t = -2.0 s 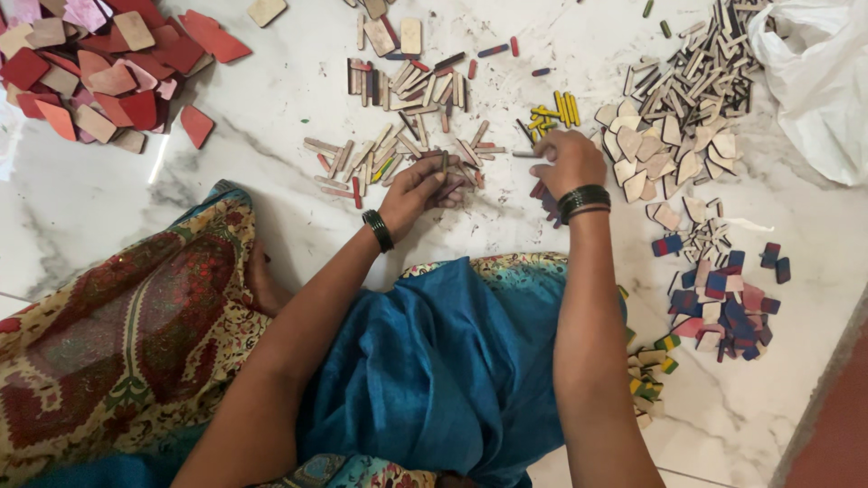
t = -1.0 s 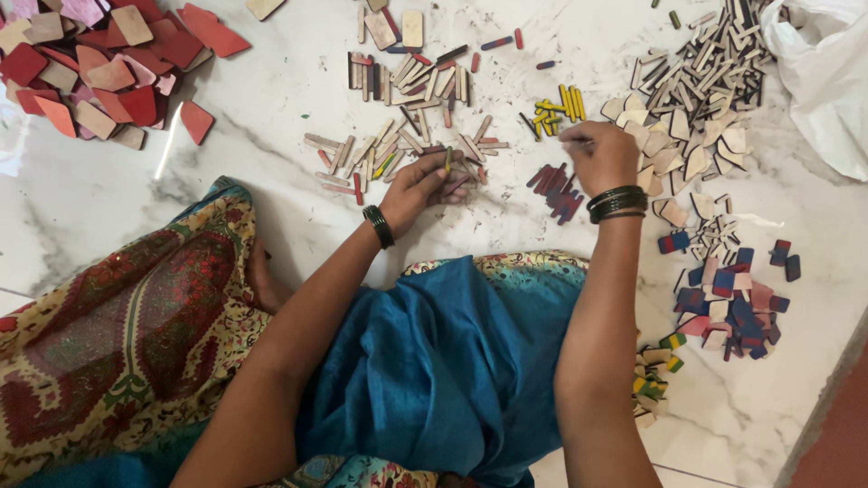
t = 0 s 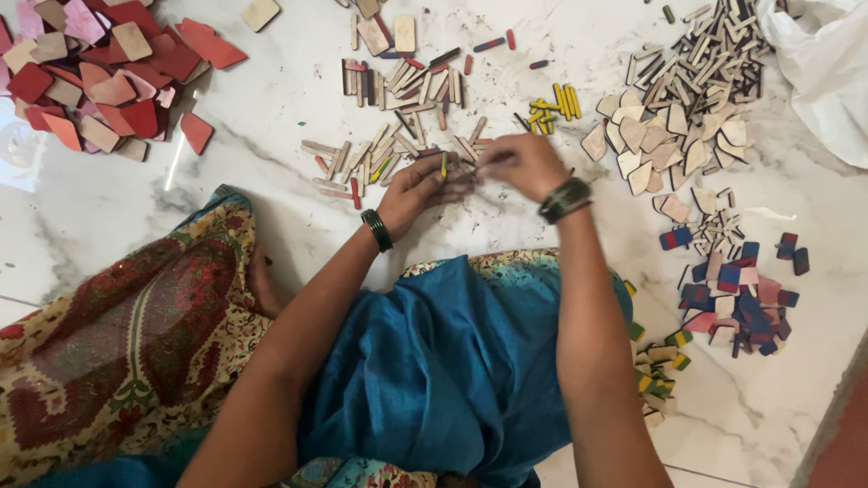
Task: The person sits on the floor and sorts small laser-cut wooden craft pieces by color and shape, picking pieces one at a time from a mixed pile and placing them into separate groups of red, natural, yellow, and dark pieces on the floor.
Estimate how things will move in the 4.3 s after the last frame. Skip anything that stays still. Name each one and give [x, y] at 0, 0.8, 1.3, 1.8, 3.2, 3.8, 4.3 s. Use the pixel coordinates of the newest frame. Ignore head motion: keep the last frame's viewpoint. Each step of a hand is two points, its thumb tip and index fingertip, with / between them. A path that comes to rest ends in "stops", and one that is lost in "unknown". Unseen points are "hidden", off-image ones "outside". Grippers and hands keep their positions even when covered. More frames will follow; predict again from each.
yellow wooden stick: [443, 164] [509, 144] [508, 151] hidden hidden hidden hidden
short yellow wooden stick: hidden hidden hidden hidden hidden [438, 154] [536, 126]
left hand: [440, 173]/[456, 157] [486, 148]/[491, 143] [476, 161]/[481, 146] [412, 140]/[415, 131] [408, 174]/[402, 161] [406, 184]/[401, 167] [404, 183]/[398, 182]
right hand: [485, 173]/[484, 164] [541, 130]/[526, 126] [517, 150]/[516, 142] [578, 94]/[577, 80] [438, 164]/[433, 159] [460, 145]/[452, 136] [551, 104]/[552, 92]

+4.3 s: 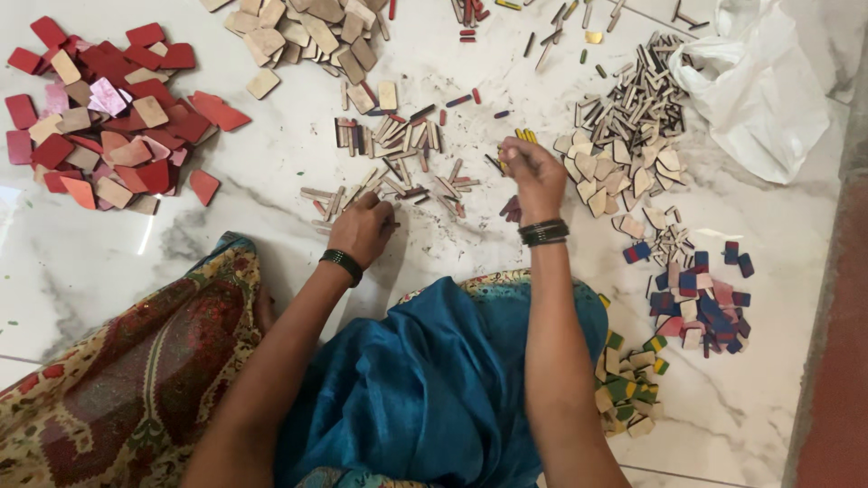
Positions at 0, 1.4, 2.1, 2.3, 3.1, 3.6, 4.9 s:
dark wooden stick: hidden [446, 199] [444, 199] [521, 168] [549, 197] [566, 196] [558, 196]
left hand: [392, 223]/[386, 222] [440, 214]/[435, 181] [439, 215]/[430, 183] [409, 219]/[405, 198] [390, 231]/[385, 218] [392, 231]/[385, 219] [408, 227]/[419, 210]
right hand: [515, 146]/[515, 136] [460, 195]/[449, 187] [461, 195]/[452, 187] [528, 169]/[525, 160] [537, 204]/[533, 200] [554, 200]/[549, 196] [547, 203]/[542, 198]

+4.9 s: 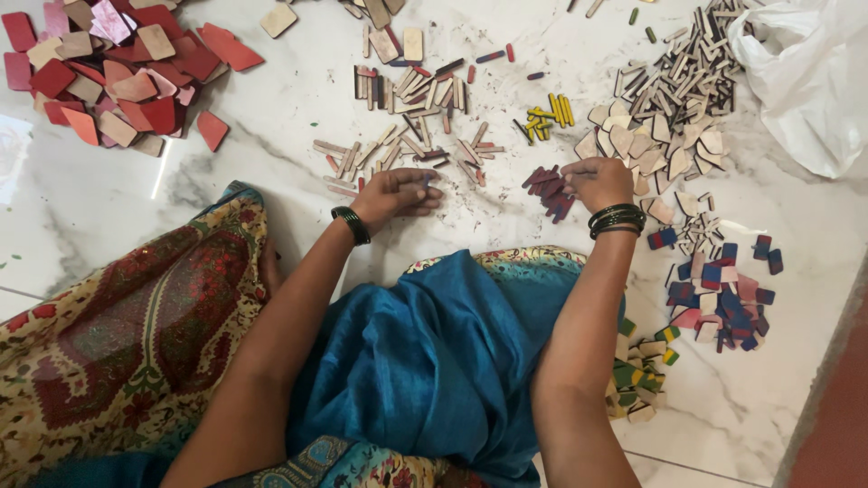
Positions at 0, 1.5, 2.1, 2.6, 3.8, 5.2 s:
dark wooden stick: [583, 172] [606, 158] [578, 169] [577, 163] hidden hidden
left hand: [423, 192]/[435, 175] [426, 191]/[438, 176] [523, 196]/[526, 180] [458, 214]/[461, 207] [378, 182]/[376, 169] [390, 184]/[393, 178]
right hand: [571, 178]/[566, 173] [599, 159]/[590, 150] [569, 173]/[564, 166] [563, 162]/[561, 158] [456, 185]/[456, 159] [443, 188]/[447, 188]

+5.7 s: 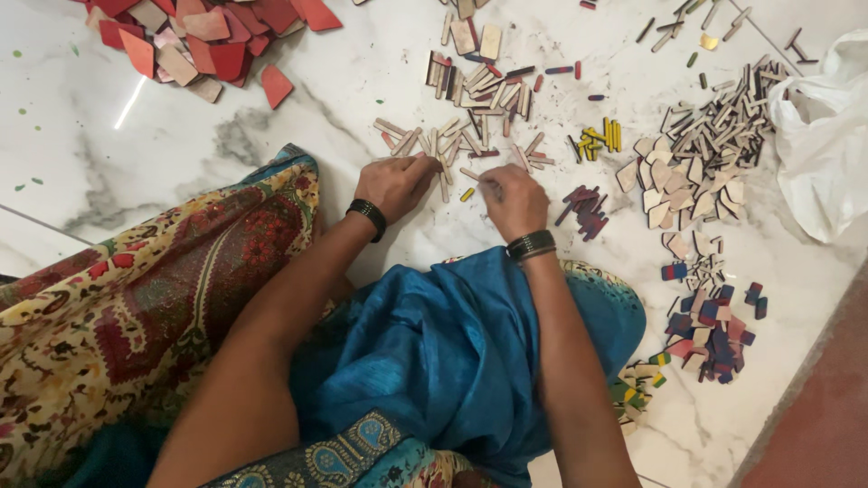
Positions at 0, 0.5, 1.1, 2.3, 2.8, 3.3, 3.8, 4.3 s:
short yellow wooden stick: [467, 194] [527, 169] [606, 158] hidden hidden hidden hidden hidden
maroon wooden stick: [484, 153] [484, 153] [484, 153] [479, 159] [506, 151] [535, 168] [564, 185] [564, 185]
left hand: [432, 172]/[434, 167] [429, 172]/[429, 168] [426, 173]/[433, 160] [432, 185]/[444, 175] [434, 184]/[444, 165] [431, 189]/[439, 184] [432, 199]/[442, 174] [431, 187]/[438, 182]
right hand: [484, 185]/[484, 180] [517, 173]/[522, 168] [614, 158]/[617, 144] [489, 171]/[494, 170] [512, 168]/[522, 162] [523, 184]/[523, 174] [474, 185]/[470, 171] [473, 183]/[474, 181]

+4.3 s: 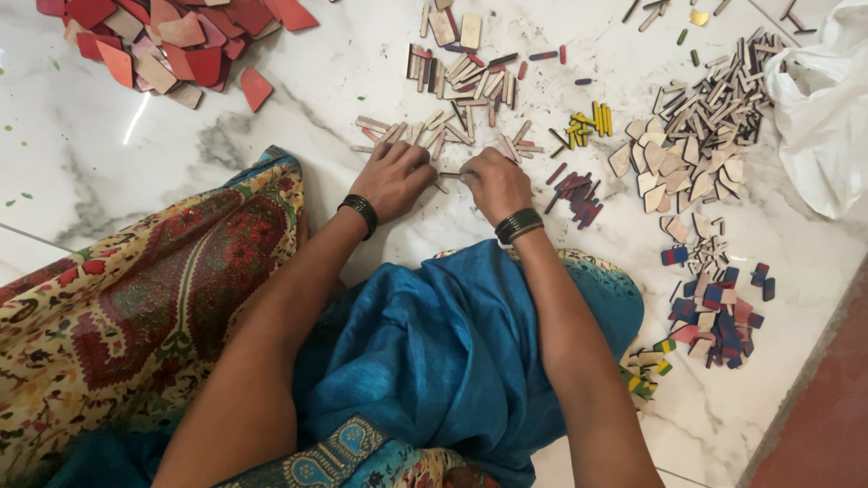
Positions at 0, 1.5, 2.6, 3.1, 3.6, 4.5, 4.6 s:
red wooden stick: hidden [462, 157] [462, 157] [466, 165] [470, 164] [576, 145] [586, 150]
yellow wooden stick: hidden hidden [436, 161] [436, 161] [436, 161] [480, 163] [507, 160]
left hand: [422, 183]/[428, 177] [419, 172]/[428, 158] [420, 172]/[421, 160] [421, 172]/[423, 163] [421, 169]/[420, 155] [464, 165]/[465, 156] [487, 162]/[489, 152]
right hand: [464, 176]/[465, 174] [470, 162]/[471, 161] [479, 160]/[484, 159] [483, 165]/[482, 167] [473, 172]/[481, 167] [587, 156]/[590, 139] [598, 157]/[598, 141]

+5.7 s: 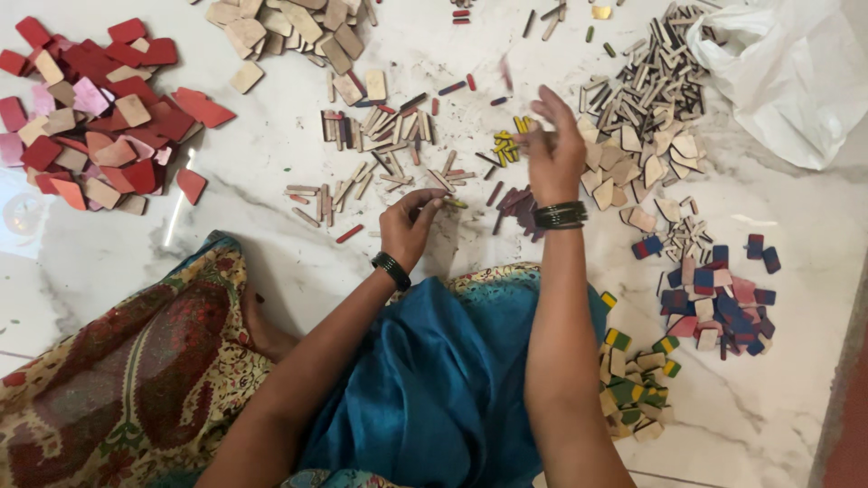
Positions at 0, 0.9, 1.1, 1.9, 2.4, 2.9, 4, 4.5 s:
yellow wooden stick: [456, 202] [496, 221] [492, 236] hidden hidden hidden hidden hidden
bright red wooden stick: [350, 233] [350, 233] [350, 233] [350, 233] [367, 225] [369, 215] hidden hidden
small bunch of natural wooden sticks: hidden hidden hidden hidden hidden [357, 192] [393, 195] [406, 195]
left hand: [437, 202]/[439, 192] [489, 217]/[491, 213] [485, 226]/[485, 221] [334, 201]/[342, 195] [368, 237]/[355, 222] [366, 212]/[344, 177] [388, 200]/[387, 185] [384, 201]/[401, 180]
right hand: [529, 129]/[530, 107] [570, 137]/[566, 124] [588, 132]/[582, 119] [510, 163]/[501, 152] [416, 229]/[416, 206] [414, 227]/[410, 208] [411, 206]/[405, 192] [425, 202]/[411, 170]

